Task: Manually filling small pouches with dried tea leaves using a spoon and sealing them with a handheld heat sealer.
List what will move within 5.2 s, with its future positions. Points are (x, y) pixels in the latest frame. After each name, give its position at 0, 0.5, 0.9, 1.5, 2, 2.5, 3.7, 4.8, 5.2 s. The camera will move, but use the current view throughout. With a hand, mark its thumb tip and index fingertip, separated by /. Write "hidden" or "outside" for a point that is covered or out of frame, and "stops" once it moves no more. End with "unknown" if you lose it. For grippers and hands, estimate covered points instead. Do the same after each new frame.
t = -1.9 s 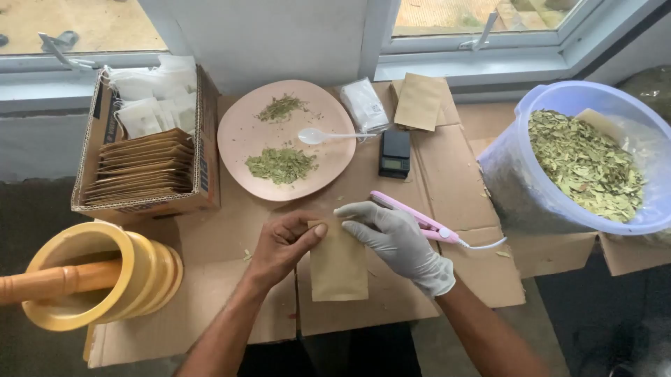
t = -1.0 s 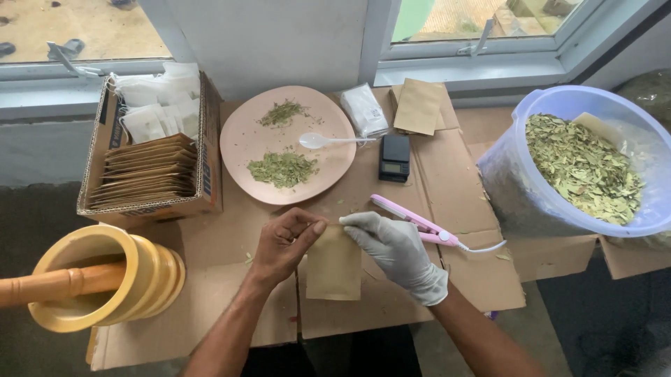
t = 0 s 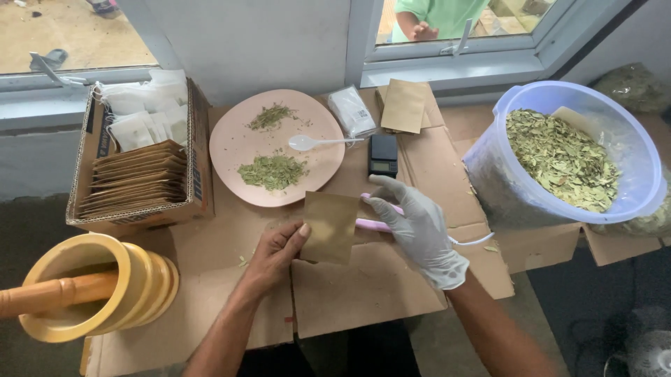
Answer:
brown kraft paper pouch: (328, 228) (318, 221) (317, 216) (313, 211) (314, 210) (312, 206) (324, 215) (321, 217) (315, 218)
pink handheld heat sealer: (396, 218) (396, 218) (397, 222) (403, 210) (394, 218) (405, 206) (363, 206) (355, 199) (349, 200)
left hand: (306, 224)/(323, 230) (296, 217)/(313, 216) (292, 215)/(313, 210) (290, 209)/(310, 205) (291, 208)/(312, 206) (290, 204)/(310, 204) (305, 212)/(322, 209) (300, 213)/(318, 210) (292, 218)/(309, 217)
right hand: (371, 201)/(373, 181) (388, 229)/(399, 184) (391, 248)/(399, 204) (403, 226)/(409, 194) (386, 231)/(392, 202) (396, 218)/(404, 187) (364, 228)/(368, 190) (350, 213)/(352, 194) (339, 213)/(341, 193)

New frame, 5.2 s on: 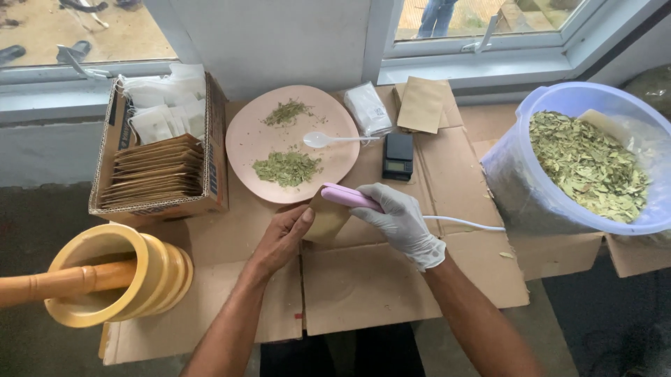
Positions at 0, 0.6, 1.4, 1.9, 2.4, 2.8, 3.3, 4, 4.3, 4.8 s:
left hand: (304, 215)/(321, 214) (305, 218)/(321, 210) (332, 236)/(334, 233) (324, 220)/(341, 220) (312, 215)/(332, 207) (297, 201)/(330, 208) (296, 194)/(333, 207) (297, 191)/(324, 218) (297, 197)/(321, 210) (300, 206)/(316, 203)

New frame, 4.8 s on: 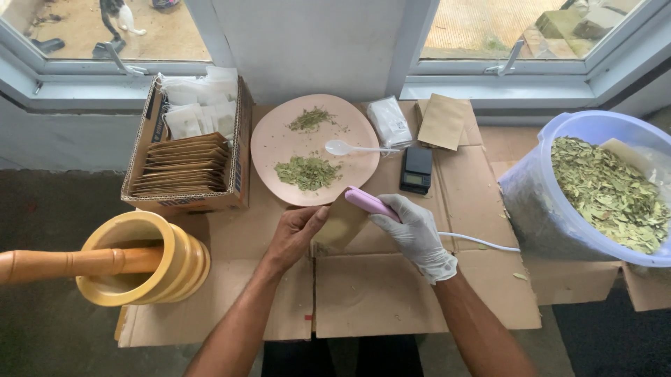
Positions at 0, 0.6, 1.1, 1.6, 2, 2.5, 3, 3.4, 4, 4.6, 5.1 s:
brown kraft paper pouch: (341, 221) (341, 221) (341, 222) (340, 219) (334, 211) (328, 212) (335, 200) (334, 202) (280, 184) (215, 139) (223, 152)
pink handheld heat sealer: (382, 209) (381, 209) (381, 210) (383, 210) (429, 210) (414, 229) (421, 236) stops
left hand: (320, 210)/(335, 209) (322, 212)/(335, 205) (324, 211)/(337, 202) (325, 212)/(335, 200) (311, 205)/(323, 197) (306, 199)/(318, 188) (303, 203)/(319, 192) (303, 207)/(319, 192) (261, 200)/(272, 201) (198, 138)/(205, 156) (219, 153)/(210, 163)
right hand: (373, 217)/(375, 200) (373, 217)/(375, 200) (370, 218)/(373, 201) (368, 220)/(371, 195) (410, 226)/(421, 189) (402, 248)/(406, 212) (353, 238)/(358, 199) (341, 228)/(344, 214) (346, 226)/(341, 202) (336, 260)/(330, 239) (339, 257)/(332, 238)

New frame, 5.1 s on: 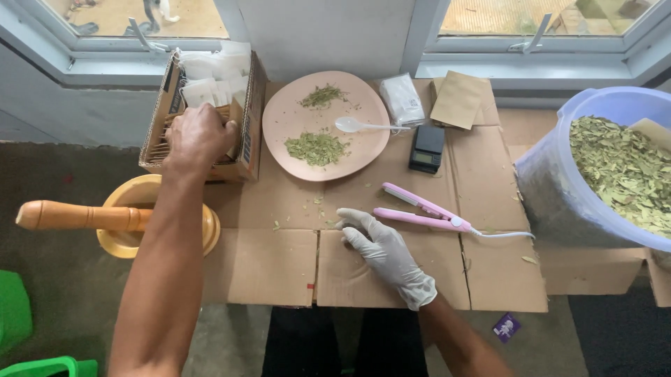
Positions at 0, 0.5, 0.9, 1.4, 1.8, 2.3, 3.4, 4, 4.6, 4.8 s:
left hand: (231, 125)/(223, 135) (229, 125)/(228, 125) (224, 129)/(225, 128) (216, 131)/(211, 131) (229, 78)/(216, 95) (336, 205)/(332, 211) (312, 177)/(305, 205) (212, 68)/(206, 55) (191, 86)/(194, 91) (193, 88)/(195, 92)
right hand: (341, 230)/(336, 211) (342, 230)/(336, 209) (344, 230)/(338, 211) (344, 229)/(338, 210) (352, 227)/(341, 212) (378, 250)/(372, 244) (317, 239)/(331, 237) (317, 230)/(328, 234) (318, 229)/(333, 234) (319, 230)/(334, 235)

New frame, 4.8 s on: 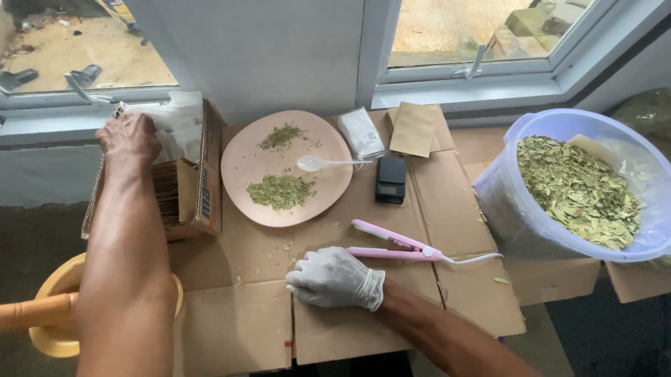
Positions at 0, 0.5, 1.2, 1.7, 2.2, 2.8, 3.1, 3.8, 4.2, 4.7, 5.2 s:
white filled tea bag: hidden hidden (142, 131) (182, 115) (295, 256) (314, 227) (319, 233) (322, 229) (325, 234) (315, 241) (301, 225)
left hand: (142, 141)/(144, 145) (142, 135)/(149, 130) (127, 110)/(132, 124) (172, 99)/(187, 76) (288, 233)/(310, 207) (300, 229)/(299, 216) (298, 223)/(302, 217) (306, 250)/(307, 223) (317, 248)/(325, 243) (311, 242)/(317, 237) (294, 235)/(294, 219)
right hand: (290, 282)/(306, 284) (292, 280)/(306, 283) (289, 284)/(304, 284) (312, 239)/(309, 237) (306, 230)/(306, 230) (317, 220)/(325, 212) (324, 231)/(327, 221) (335, 216)/(333, 215) (331, 223)/(331, 213) (314, 233)/(315, 220) (386, 271)/(393, 223)

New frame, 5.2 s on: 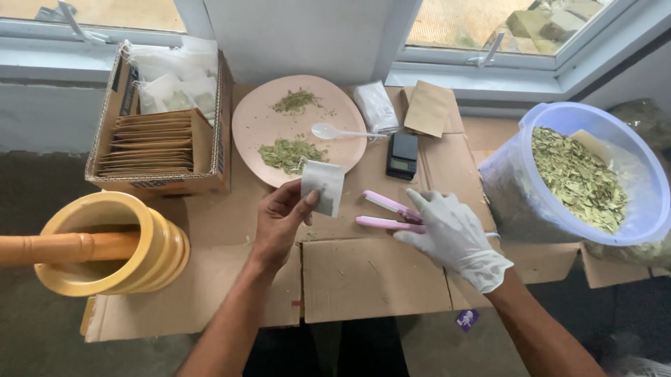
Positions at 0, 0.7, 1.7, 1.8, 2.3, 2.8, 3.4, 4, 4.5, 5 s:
pink handheld heat sealer: (403, 216) (399, 214) (406, 210) (405, 211) (423, 214) stops
white filled tea bag: (321, 187) (335, 198) (339, 208) (340, 209) (347, 211) (358, 206) (349, 218) (359, 217) (356, 222) (354, 226)
left hand: (315, 196)/(313, 181) (324, 205)/(305, 158) (328, 214)/(320, 166) (328, 213)/(320, 166) (339, 216)/(327, 169) (350, 232)/(342, 178) (339, 223)/(333, 177) (345, 225)/(352, 196) (345, 227)/(345, 183) (338, 216)/(339, 194)
right hand: (398, 239)/(408, 195) (391, 240)/(398, 200) (401, 230)/(407, 199) (401, 231)/(406, 200) (347, 210)/(347, 205) (351, 196)/(348, 198) (357, 209)/(353, 204) (367, 205)/(363, 209) (363, 210)/(361, 219) (363, 213)/(358, 220)

